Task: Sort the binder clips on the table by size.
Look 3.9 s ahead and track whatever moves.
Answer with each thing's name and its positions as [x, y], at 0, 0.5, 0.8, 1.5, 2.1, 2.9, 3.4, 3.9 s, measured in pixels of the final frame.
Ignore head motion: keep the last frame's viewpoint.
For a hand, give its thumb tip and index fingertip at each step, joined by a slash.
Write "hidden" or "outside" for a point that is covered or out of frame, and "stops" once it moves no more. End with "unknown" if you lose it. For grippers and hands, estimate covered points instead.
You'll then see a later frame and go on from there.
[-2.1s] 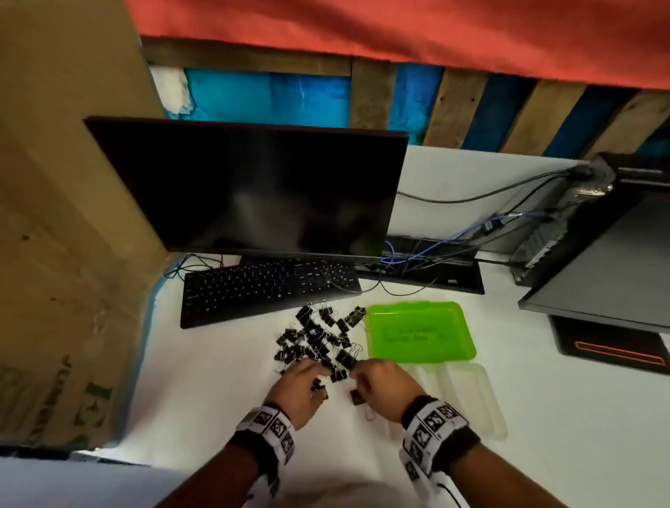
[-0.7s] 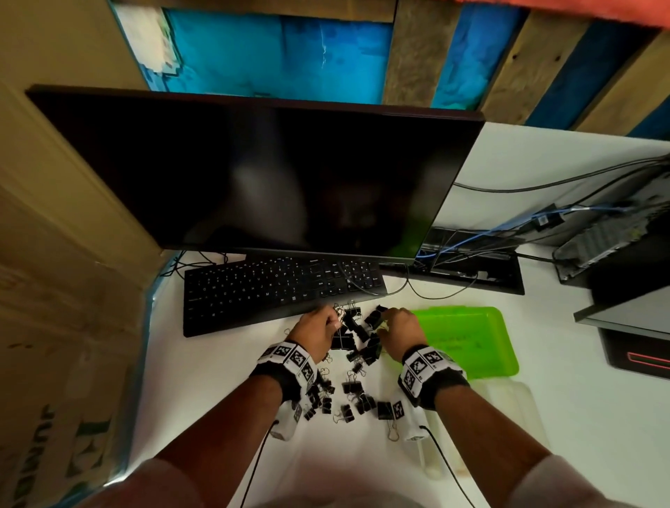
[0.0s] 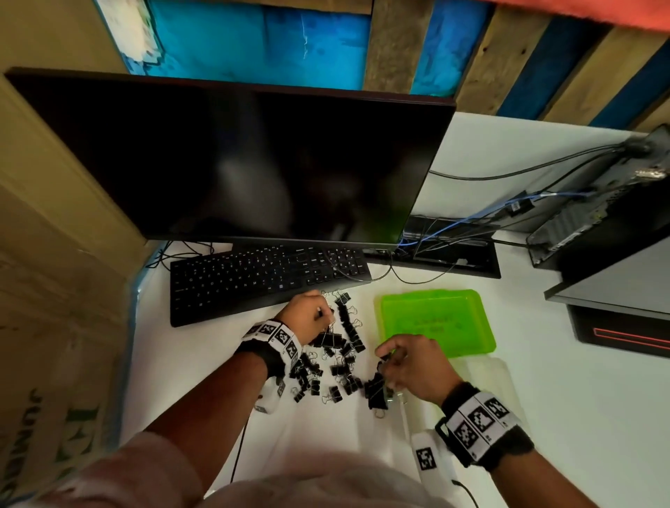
left hand: [333, 315]/[329, 320] [275, 360]/[278, 364] [253, 411]/[255, 418] [301, 369]/[303, 376] [308, 379]/[310, 384] [303, 378]/[315, 389] [296, 386]/[312, 397] [301, 393]/[305, 400]
right hand: [387, 371]/[380, 359] [331, 369]/[324, 353] [292, 396]/[272, 387] [353, 388]/[334, 382] [358, 370]/[345, 371] [350, 376]/[338, 383] [350, 384]/[322, 374] [342, 401]/[330, 410]

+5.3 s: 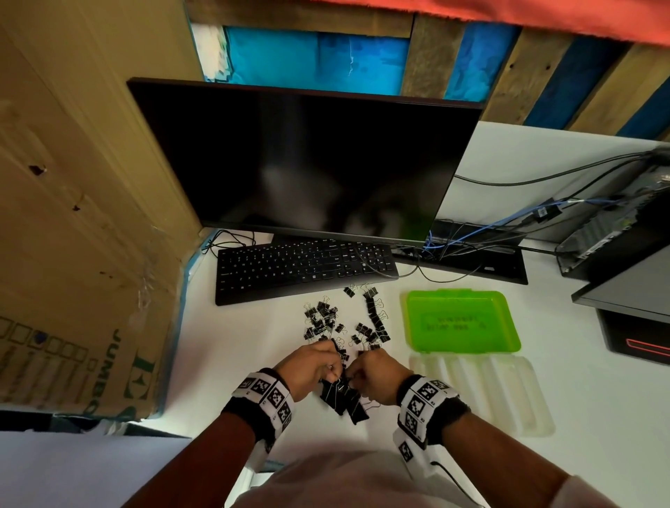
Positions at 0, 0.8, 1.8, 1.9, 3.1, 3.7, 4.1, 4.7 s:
large black binder clip: hidden hidden [263, 371] [266, 373] hidden [231, 380] stops
large black binder clip: hidden hidden [304, 404] [291, 401] [282, 405] [266, 401] [255, 398] hidden
large black binder clip: hidden hidden hidden hidden [283, 374] [278, 365] [275, 359] [270, 342]
left hand: [327, 376]/[336, 381] [331, 374]/[334, 375] [250, 369]/[251, 367] [251, 373]/[251, 363] [288, 426]/[278, 359] [302, 384]/[293, 342] [321, 378]/[331, 348] [292, 374]/[299, 359]
right hand: [354, 380]/[353, 386] [359, 374]/[357, 381] [302, 379]/[287, 366] [294, 378]/[283, 365] [311, 388]/[308, 387] [340, 389]/[320, 370] [369, 365]/[360, 363] [373, 347]/[359, 345]

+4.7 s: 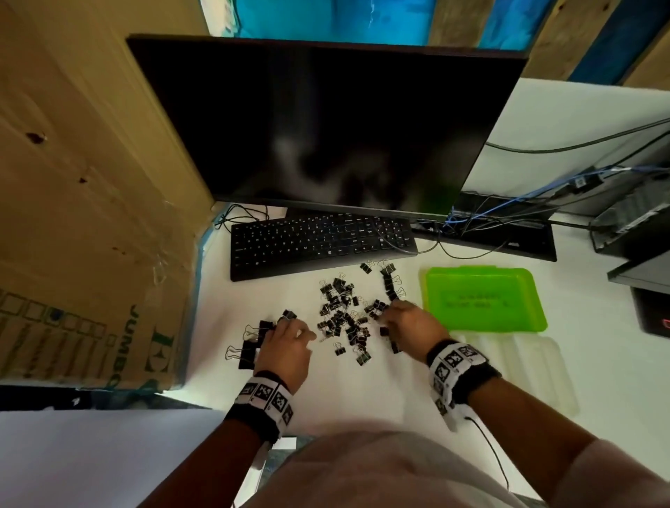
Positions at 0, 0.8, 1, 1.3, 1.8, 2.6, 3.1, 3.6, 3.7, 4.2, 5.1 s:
medium black binder clip: hidden hidden hidden hidden hidden hidden [379, 290] [380, 268] [378, 273] hidden hidden
left hand: [308, 350]/[315, 335] [364, 300]/[367, 269] [369, 313]/[378, 266] [381, 314]/[395, 268] [388, 309]/[403, 275] [380, 303]/[388, 288] [368, 285]/[379, 289] [366, 268]/[370, 269] [361, 266]/[365, 271] [362, 338]/[372, 344] [355, 382]/[363, 357]
right hand: [391, 325]/[376, 322] [398, 305]/[393, 270] [413, 296]/[400, 273] [397, 317]/[385, 285] [405, 304]/[397, 299] [411, 317]/[395, 302] [426, 285]/[407, 275] [412, 297]/[394, 296] [410, 296]/[393, 295] [405, 343]/[394, 340] [416, 346]/[391, 326]

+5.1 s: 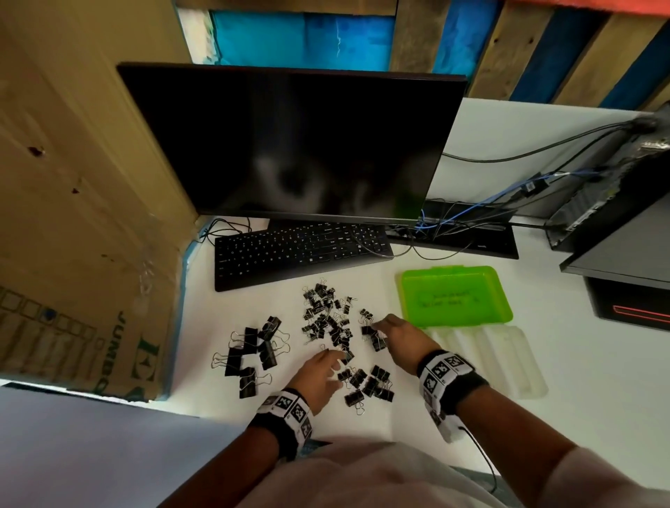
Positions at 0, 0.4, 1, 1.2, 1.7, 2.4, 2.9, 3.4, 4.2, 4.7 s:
medium black binder clip: hidden hidden [344, 357] [344, 357] [344, 357] [339, 359] [330, 359] [336, 380] stops
medium black binder clip: hidden hidden hidden hidden [381, 335] [376, 328] [367, 331] [362, 369] hidden hidden
left hand: [339, 380]/[347, 356] [342, 369]/[342, 367] [325, 350]/[327, 349] [318, 348]/[321, 346] [336, 351]/[336, 340] [332, 347]/[340, 345] [324, 347]/[334, 346] [335, 365]/[342, 367] [327, 306]/[327, 287] [332, 304]/[334, 300]
right hand: [395, 341]/[372, 325] [386, 338]/[373, 337] [385, 343]/[375, 342] [389, 348]/[371, 348] [401, 329]/[381, 317] [392, 325]/[371, 314] [373, 330]/[369, 329] [368, 356]/[357, 360] [349, 330]/[341, 317] [381, 344]/[368, 343]

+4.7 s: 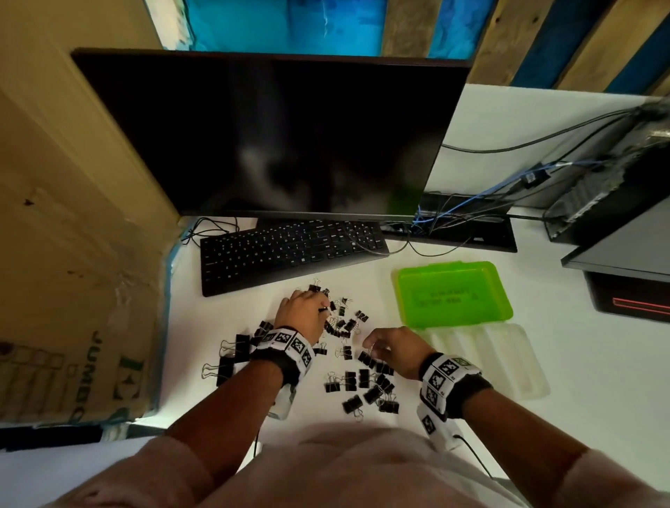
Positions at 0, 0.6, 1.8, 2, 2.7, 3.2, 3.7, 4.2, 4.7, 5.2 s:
left hand: [327, 308]/[329, 303] [321, 317]/[321, 309] [327, 353]/[331, 337] [316, 325]/[324, 310] [300, 300]/[326, 279] [310, 288]/[318, 286] [325, 307]/[329, 303] [323, 324]/[334, 313] [337, 346]/[342, 341] [306, 317]/[308, 292]
right hand: [379, 348]/[366, 347] [376, 350]/[368, 353] [373, 350]/[366, 344] [391, 333]/[373, 333] [384, 330]/[372, 333] [380, 322]/[370, 323] [357, 341]/[337, 336] [386, 336]/[356, 340] [381, 347]/[358, 356] [372, 324]/[356, 311]

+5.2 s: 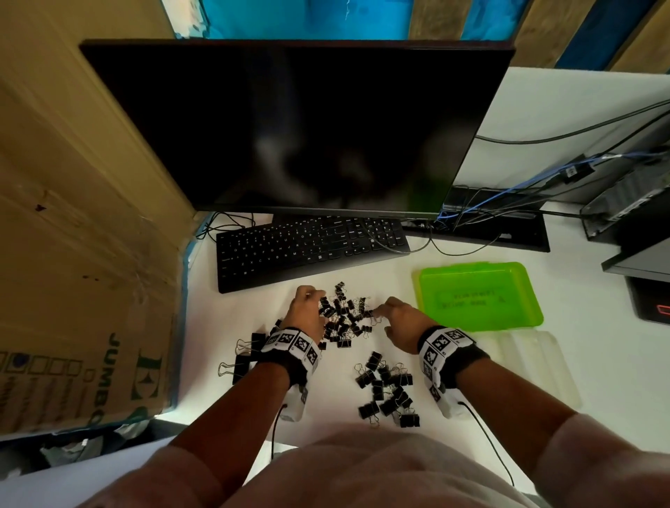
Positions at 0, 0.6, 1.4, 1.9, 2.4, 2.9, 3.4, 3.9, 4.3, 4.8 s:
bunch of medium black binder clips: [386, 391] [386, 391] [386, 391] [386, 391] [386, 391] [386, 391] [390, 394] [370, 389] [338, 390] [336, 395]
left hand: [321, 317]/[324, 291] [314, 308]/[327, 289] [329, 318]/[334, 295] [333, 356]/[338, 323] [323, 368]/[325, 325] [330, 352]/[333, 342] [390, 384]/[385, 343] [375, 419]/[371, 356] [346, 386]/[338, 347] [307, 367]/[329, 346]
right hand: [390, 327]/[374, 312] [395, 308]/[383, 309] [406, 344]/[396, 340] [403, 340]/[391, 334] [399, 335]/[386, 332] [365, 342]/[349, 340] [419, 352]/[398, 342] [381, 417]/[372, 364] [351, 386]/[344, 365] [364, 354]/[368, 351]

